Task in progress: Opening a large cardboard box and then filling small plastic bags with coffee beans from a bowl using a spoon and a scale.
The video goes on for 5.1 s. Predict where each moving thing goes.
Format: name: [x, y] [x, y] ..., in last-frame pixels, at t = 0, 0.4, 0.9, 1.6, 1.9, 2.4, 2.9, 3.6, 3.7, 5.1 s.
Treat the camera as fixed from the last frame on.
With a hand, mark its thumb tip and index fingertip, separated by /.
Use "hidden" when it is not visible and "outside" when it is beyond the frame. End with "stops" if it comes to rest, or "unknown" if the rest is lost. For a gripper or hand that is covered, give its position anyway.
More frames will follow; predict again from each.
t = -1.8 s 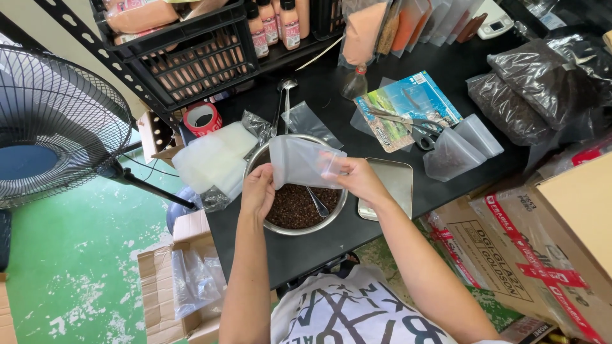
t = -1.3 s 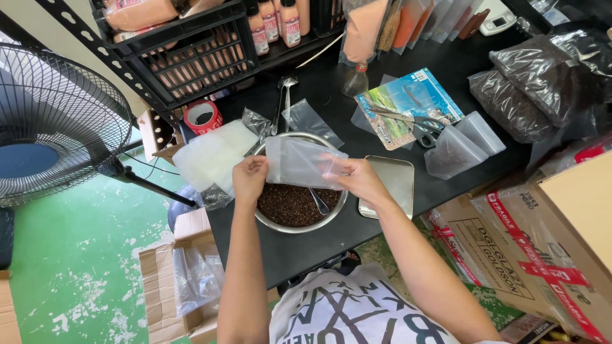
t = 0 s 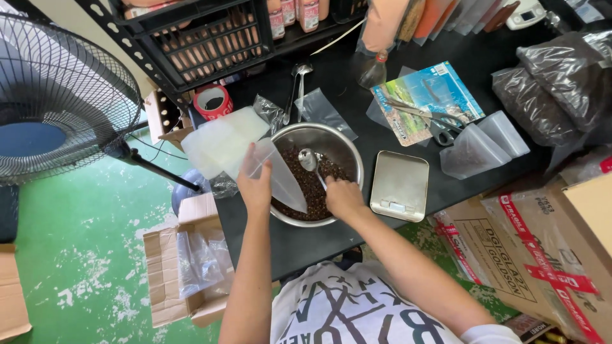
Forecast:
translucent plastic zip pouch: [275, 175] [275, 188] [264, 183] [289, 160] [296, 156] [267, 174] [258, 171] [298, 161] [293, 159] [295, 164]
metal spoon: [316, 172] [334, 150] [326, 158] [339, 117] [326, 133] [347, 145] [339, 158] [320, 128] [328, 131] [318, 134]
left hand: [267, 160]/[250, 144] [247, 158]/[248, 167] [228, 161]/[238, 158] [314, 166]/[274, 133] [317, 168]/[279, 132] [287, 171]/[245, 148] [275, 166]/[233, 145] [318, 170]/[282, 135] [309, 169]/[277, 136] [316, 174]/[280, 138]
right hand: [329, 198]/[329, 185] [351, 139]/[346, 140] [344, 141]/[339, 142] [378, 84]/[372, 83] [331, 132]/[328, 131] [347, 145]/[347, 146] [363, 137]/[359, 137] [340, 101]/[336, 98] [345, 118]/[343, 110] [343, 106]/[339, 105]

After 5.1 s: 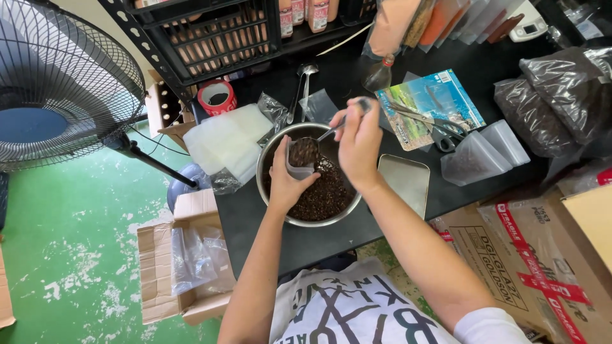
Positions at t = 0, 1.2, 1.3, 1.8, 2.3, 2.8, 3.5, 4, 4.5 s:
translucent plastic zip pouch: [300, 162] [275, 164] [288, 160] [300, 161] [391, 152] [414, 176] [412, 176] [415, 174] [399, 202]
metal spoon: [328, 133] [360, 140] [359, 134] [365, 141] [336, 195] [328, 198] [329, 189] [319, 181] [319, 181]
left hand: [321, 173]/[286, 135] [291, 167]/[258, 134] [306, 172]/[276, 134] [313, 174]/[289, 138] [402, 163]/[391, 117] [423, 201]/[417, 140] [421, 203]/[411, 137] [395, 205]/[389, 146] [396, 183]/[403, 185]
right hand: [355, 106]/[349, 106] [402, 124]/[397, 121] [408, 115]/[404, 110] [409, 137]/[410, 129] [361, 204]/[358, 201] [352, 217]/[347, 208] [361, 218]/[350, 210] [425, 190]/[416, 174] [413, 176]/[422, 156]

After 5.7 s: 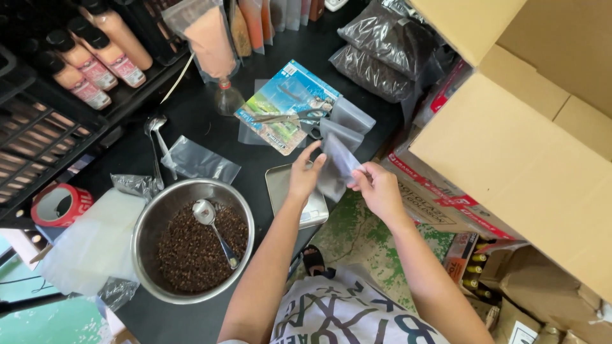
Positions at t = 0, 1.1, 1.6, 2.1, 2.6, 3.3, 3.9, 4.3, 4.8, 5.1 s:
translucent plastic zip pouch: hidden hidden [102, 239] [289, 172] [302, 165] [88, 236] [90, 212] [124, 193] [154, 188] [161, 206]
left hand: [324, 153]/[320, 140] [158, 258]/[145, 247] [126, 241]/[125, 242] [284, 194]/[279, 190] [302, 185]/[296, 181] [133, 239]/[130, 236] [128, 227]/[122, 224] [136, 216]/[141, 217] [150, 200]/[146, 204] [167, 215]/[145, 199]
right hand: [353, 172]/[352, 178] [194, 288]/[187, 284] [245, 217]/[238, 208] [321, 183]/[315, 180] [318, 174]/[318, 167] [132, 232]/[117, 230] [113, 228]/[118, 236] [153, 200]/[151, 203] [165, 204]/[164, 206] [180, 206]/[170, 213]

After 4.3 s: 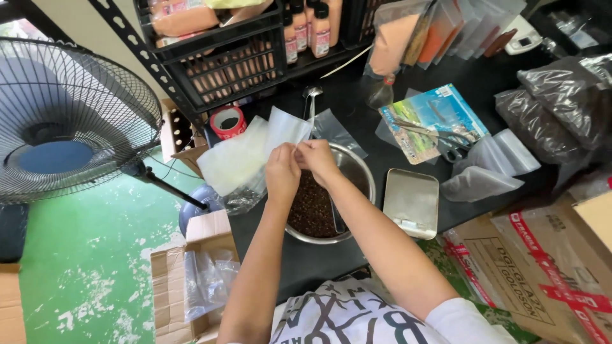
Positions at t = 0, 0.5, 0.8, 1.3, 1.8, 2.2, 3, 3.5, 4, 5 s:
translucent plastic zip pouch: [287, 129] [314, 134] [318, 149] [334, 147] [327, 151] [325, 159] [286, 167] [290, 201] [286, 205] [307, 171]
metal spoon: [335, 210] [335, 210] [335, 210] [335, 210] [335, 210] [335, 210] [327, 191] [341, 167] [321, 170] [357, 132]
left hand: [292, 149]/[294, 152] [306, 142]/[301, 144] [319, 158]/[308, 139] [303, 163]/[304, 159] [290, 155]/[284, 158] [287, 154]/[292, 158] [291, 159]/[261, 140] [282, 176]/[265, 178] [270, 189]/[269, 189] [328, 183]/[291, 148]
right hand: [297, 145]/[292, 148] [315, 151]/[316, 151] [332, 156]/[322, 157] [356, 159]/[353, 137] [350, 165]/[350, 144] [343, 169]/[344, 149] [327, 206]/[337, 208] [355, 173]/[354, 172] [342, 159]/[343, 162] [390, 97]/[391, 97]

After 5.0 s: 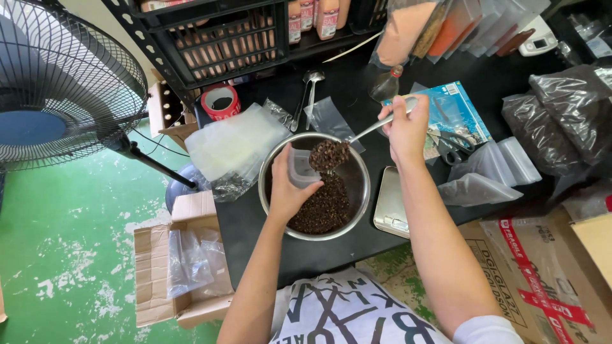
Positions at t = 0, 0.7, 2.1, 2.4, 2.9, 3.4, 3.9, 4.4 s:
translucent plastic zip pouch: [303, 168] [281, 177] [296, 173] [281, 177] [268, 176] [300, 174] [295, 175] [272, 172]
metal spoon: [361, 134] [351, 150] [342, 149] [339, 157] [341, 172] [355, 136] [342, 143] [339, 177]
left hand: [324, 182]/[289, 141] [300, 181]/[259, 150] [315, 186]/[281, 150] [300, 183]/[263, 152] [288, 176]/[249, 146] [320, 185]/[286, 146] [312, 187]/[285, 154] [270, 167]/[247, 137]
right hand: [399, 96]/[400, 97] [354, 146]/[358, 150] [361, 140]/[362, 140] [359, 142]/[359, 146] [361, 146]/[363, 148] [395, 98]/[395, 99] [361, 131]/[360, 133] [362, 159]/[360, 162]

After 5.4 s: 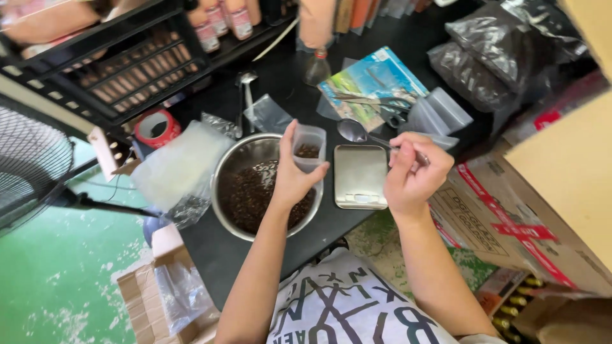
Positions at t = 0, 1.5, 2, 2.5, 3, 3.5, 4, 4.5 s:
translucent plastic zip pouch: [308, 148] [380, 162] [398, 164] [382, 160] [361, 166] [369, 160] stops
metal spoon: [380, 141] [394, 168] [439, 179] [446, 172] [406, 161] [376, 167] [356, 170] [356, 172]
left hand: [328, 165]/[293, 119] [388, 185]/[377, 136] [397, 188]/[395, 139] [393, 183]/[378, 133] [375, 189]/[336, 135] [373, 189]/[336, 140] stops
right hand: [408, 142]/[416, 144] [393, 173]/[388, 168] [484, 186]/[476, 180] [506, 188]/[500, 180] [471, 165]/[465, 160] [434, 162]/[426, 159] [409, 162]/[401, 159] [409, 164]/[401, 160]

